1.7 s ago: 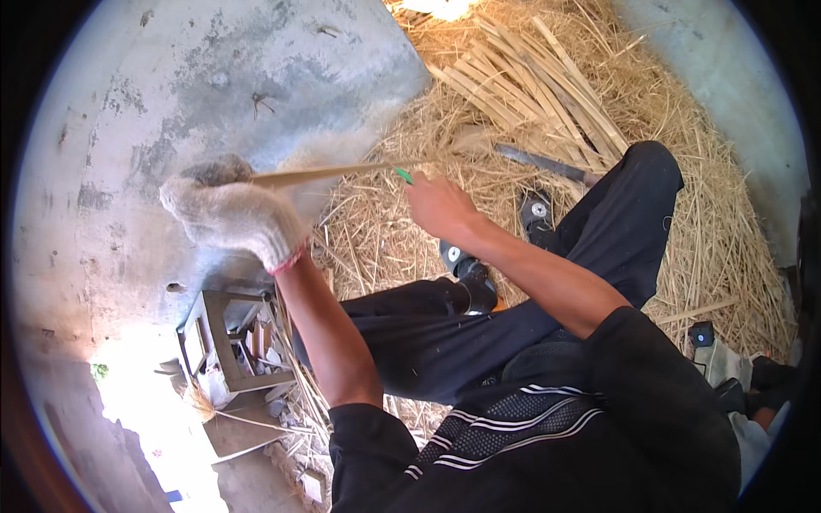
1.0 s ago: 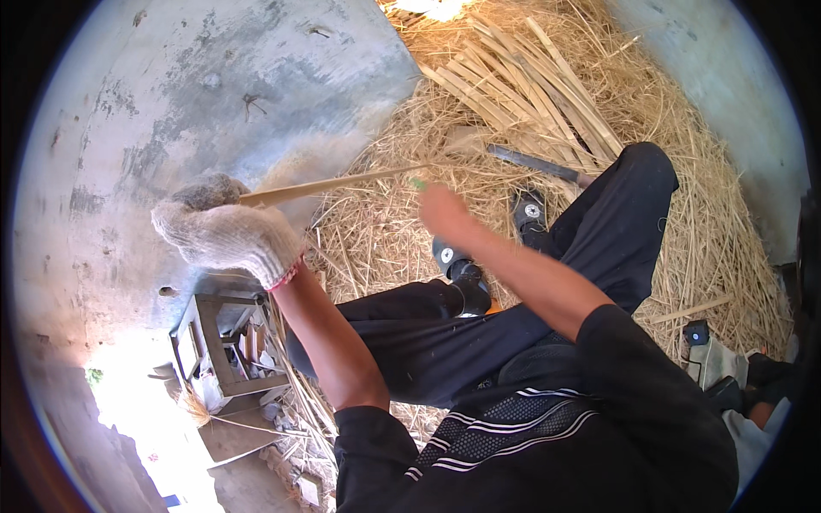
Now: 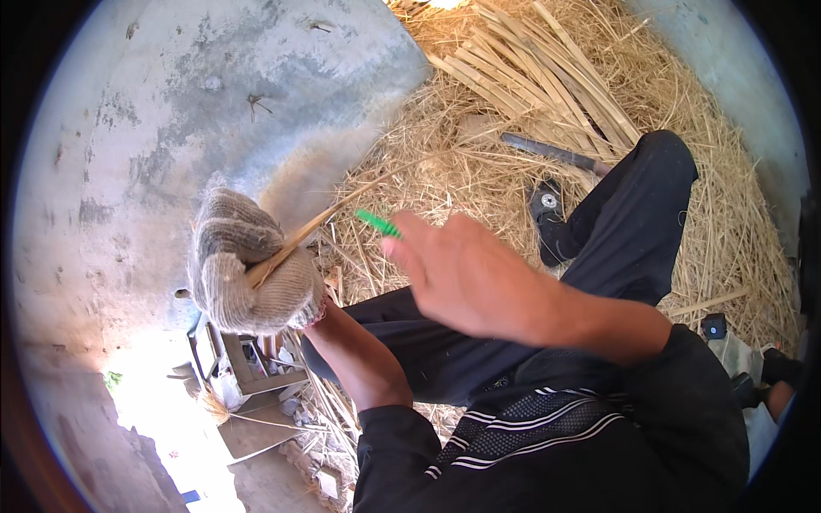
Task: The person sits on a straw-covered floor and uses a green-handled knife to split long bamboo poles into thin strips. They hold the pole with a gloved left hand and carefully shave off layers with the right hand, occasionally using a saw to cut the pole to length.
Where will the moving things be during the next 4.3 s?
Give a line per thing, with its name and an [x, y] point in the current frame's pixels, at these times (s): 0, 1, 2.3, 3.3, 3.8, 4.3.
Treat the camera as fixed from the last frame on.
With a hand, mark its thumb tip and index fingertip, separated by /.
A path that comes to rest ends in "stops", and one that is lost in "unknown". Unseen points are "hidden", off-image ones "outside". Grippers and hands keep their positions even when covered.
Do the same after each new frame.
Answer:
long bamboo strip: [321, 218] [343, 215] [330, 217] [335, 221] [341, 229] [374, 245]
green utility knife: [377, 223] [367, 243] [386, 209] [367, 227] [384, 222] [474, 207]
left hand: [224, 250]/[232, 244] [269, 232]/[261, 230] [251, 237]/[239, 231] [284, 220]/[281, 238] [305, 223]/[293, 232] [329, 241]/[311, 246]
right hand: [387, 255]/[402, 247] [391, 264]/[404, 244] [404, 225]/[422, 215] [387, 260]/[408, 244] [403, 252]/[413, 230] [476, 229]/[486, 216]

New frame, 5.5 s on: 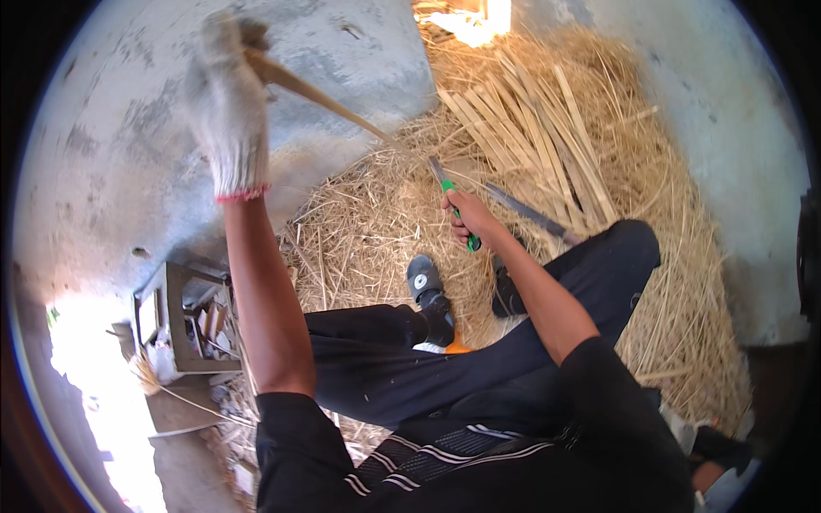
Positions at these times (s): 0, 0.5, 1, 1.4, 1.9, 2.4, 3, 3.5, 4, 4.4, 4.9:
long bamboo strip: [327, 103] [334, 33] [375, 77] [432, 122] [358, 145] [386, 102] [395, 119] [291, 111] [359, 88] [336, 87] [370, 90]
green utility knife: [453, 199] [386, 95] [369, 108] outside [501, 170] [474, 258] [448, 284] stops
machete: [534, 215] [534, 215] [534, 215] [534, 215] [534, 215] [534, 215] [534, 215] [534, 215] [532, 219] [530, 222] [581, 114]
right hand: [451, 192]/[447, 207] [386, 123]/[401, 101] [375, 122]/[389, 125] outside [503, 165]/[511, 167] [472, 259]/[480, 252] [389, 160]/[376, 154] [439, 200]/[437, 188] [560, 234]/[563, 226] [563, 243]/[564, 236] [599, 151]/[593, 142]

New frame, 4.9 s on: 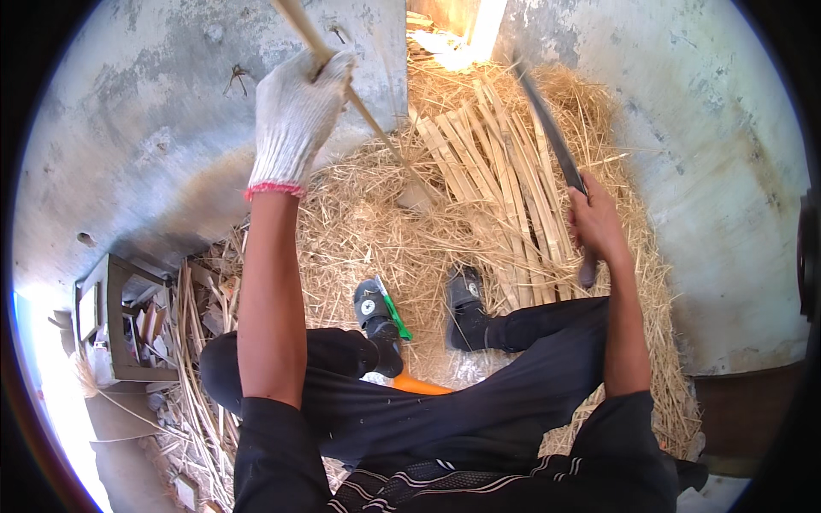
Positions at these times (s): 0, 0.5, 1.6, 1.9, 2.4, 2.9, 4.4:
long bamboo strip: [353, 99] [382, 75] [401, 92] [391, 99] [401, 94] [406, 104] [388, 94]
machete: [562, 156] [439, 193] [454, 197] [458, 161] [464, 187] [463, 194] [460, 198]
left hand: [350, 60]/[333, 71] [397, 61]/[377, 66] [415, 68]/[396, 73] [398, 69]/[383, 76] [409, 71]/[401, 76] [402, 72]/[400, 80] [377, 51]/[378, 63]
right hand: [575, 196]/[569, 186] [462, 235]/[466, 229] [457, 236]/[459, 238] [455, 216]/[457, 216] [456, 218]/[452, 232] [452, 228]/[453, 235] [442, 217]/[441, 225]

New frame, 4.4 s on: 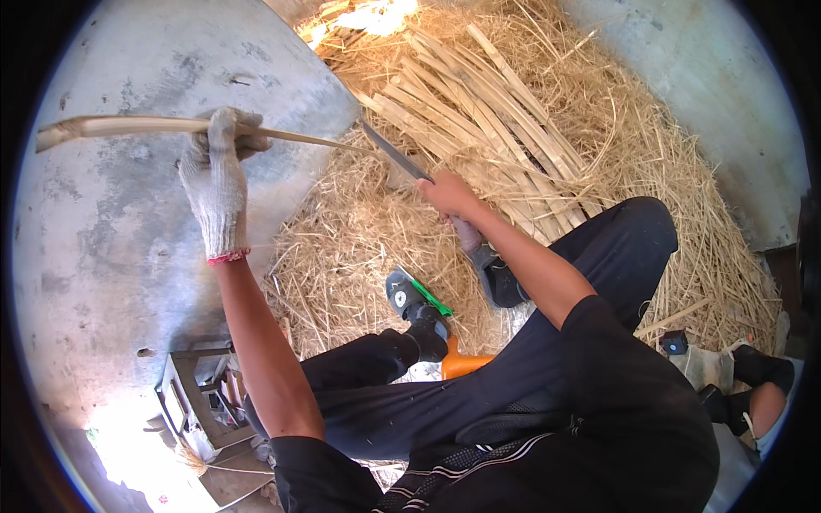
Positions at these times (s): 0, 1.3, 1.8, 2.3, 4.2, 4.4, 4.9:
long bamboo strip: [263, 132] [242, 154] [156, 229] [160, 144] [343, 288] [335, 289] [356, 292]
machete: [413, 169] [449, 190] [442, 193] [275, 160] [390, 90] [362, 82] [344, 313]
left hand: [223, 110]/[239, 113] [204, 141]/[220, 142] [73, 217]/[90, 196] [90, 122]/[120, 105] [340, 309]/[349, 322] [335, 313]/[355, 327] [358, 329]/[383, 327]
right hand: [423, 188]/[428, 194] [455, 202]/[458, 216] [459, 200]/[459, 214] [335, 240]/[326, 218] [367, 133]/[364, 139] [362, 147]/[354, 151] [413, 315]/[451, 275]

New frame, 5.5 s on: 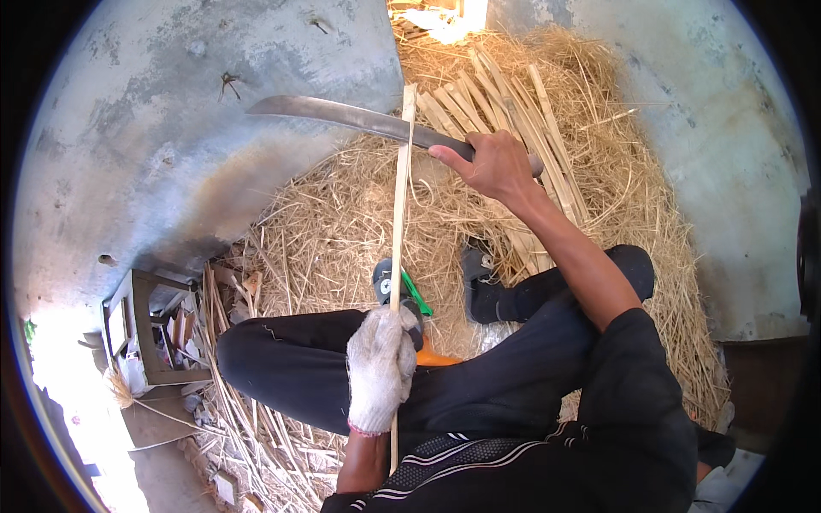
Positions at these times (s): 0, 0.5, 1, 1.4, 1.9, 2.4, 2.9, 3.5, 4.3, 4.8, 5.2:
long bamboo strip: [396, 269] [415, 290] [427, 287] [438, 280] [422, 268] [439, 289] [432, 293] [413, 282] [393, 275] [411, 302] [402, 284]
machete: [398, 128] [425, 177] [443, 171] [470, 188] [385, 280] [427, 139] [453, 140] [389, 306] [370, 292] [390, 172] [370, 313]
left hand: [392, 315]/[410, 323] [406, 335]/[419, 346] [418, 336]/[433, 347] [422, 329]/[440, 346] [417, 322]/[431, 334] [433, 322]/[449, 336] [427, 321]/[431, 340] [410, 316]/[427, 328] [384, 315]/[393, 347] [401, 327]/[418, 364] [392, 318]/[416, 329]
right hand: [433, 156]/[480, 163] [467, 209]/[493, 191] [476, 218]/[492, 250] [489, 252]/[507, 252] [462, 283]/[504, 257] [468, 185]/[510, 190] [499, 203]/[511, 247] [464, 317]/[500, 288] [442, 306]/[476, 280] [448, 204]/[480, 219] [448, 324]/[481, 298]

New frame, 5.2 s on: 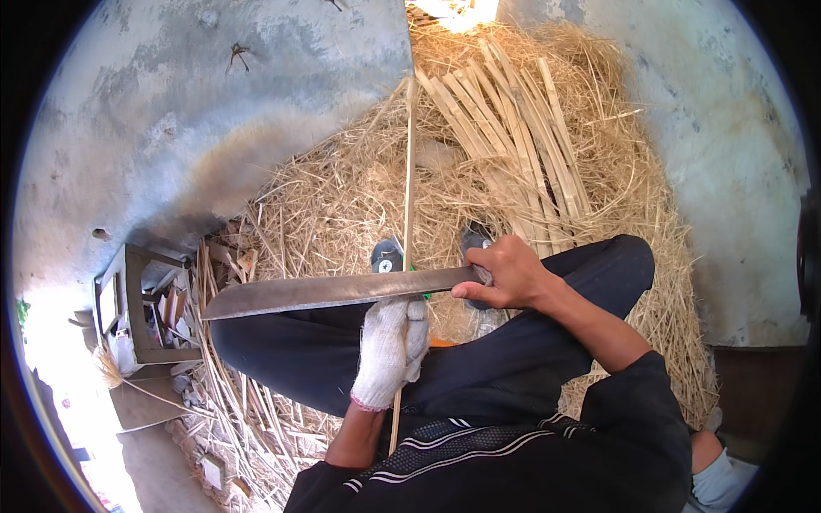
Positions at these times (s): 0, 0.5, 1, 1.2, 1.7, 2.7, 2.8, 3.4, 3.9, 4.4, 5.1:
long bamboo strip: [408, 256] [440, 287] [433, 253] [433, 259] [432, 277] [418, 278] [426, 271] [411, 266] [430, 280] [421, 259] [379, 257]
machete: [372, 287] [416, 143] [365, 280] [370, 296] [413, 113] [394, 110] [401, 106] [365, 291] [417, 79] [366, 285] [500, 107]
left hand: [397, 291]/[421, 303] [443, 339]/[444, 342] [422, 301]/[441, 309] [429, 302]/[441, 308] [424, 318]/[436, 336] [424, 318]/[431, 326] [424, 315]/[432, 325] [396, 296]/[406, 319] [416, 302]/[411, 342] [400, 293]/[404, 332] [384, 298]/[403, 305]
right hand: [453, 300]/[485, 276] [467, 166]/[504, 187] [460, 293]/[481, 273] [457, 306]/[486, 278] [462, 154]/[501, 178] [433, 158]/[471, 185] [447, 147]/[477, 174] [456, 306]/[481, 279] [437, 191]/[472, 211] [456, 289]/[485, 279] [530, 159]/[528, 205]

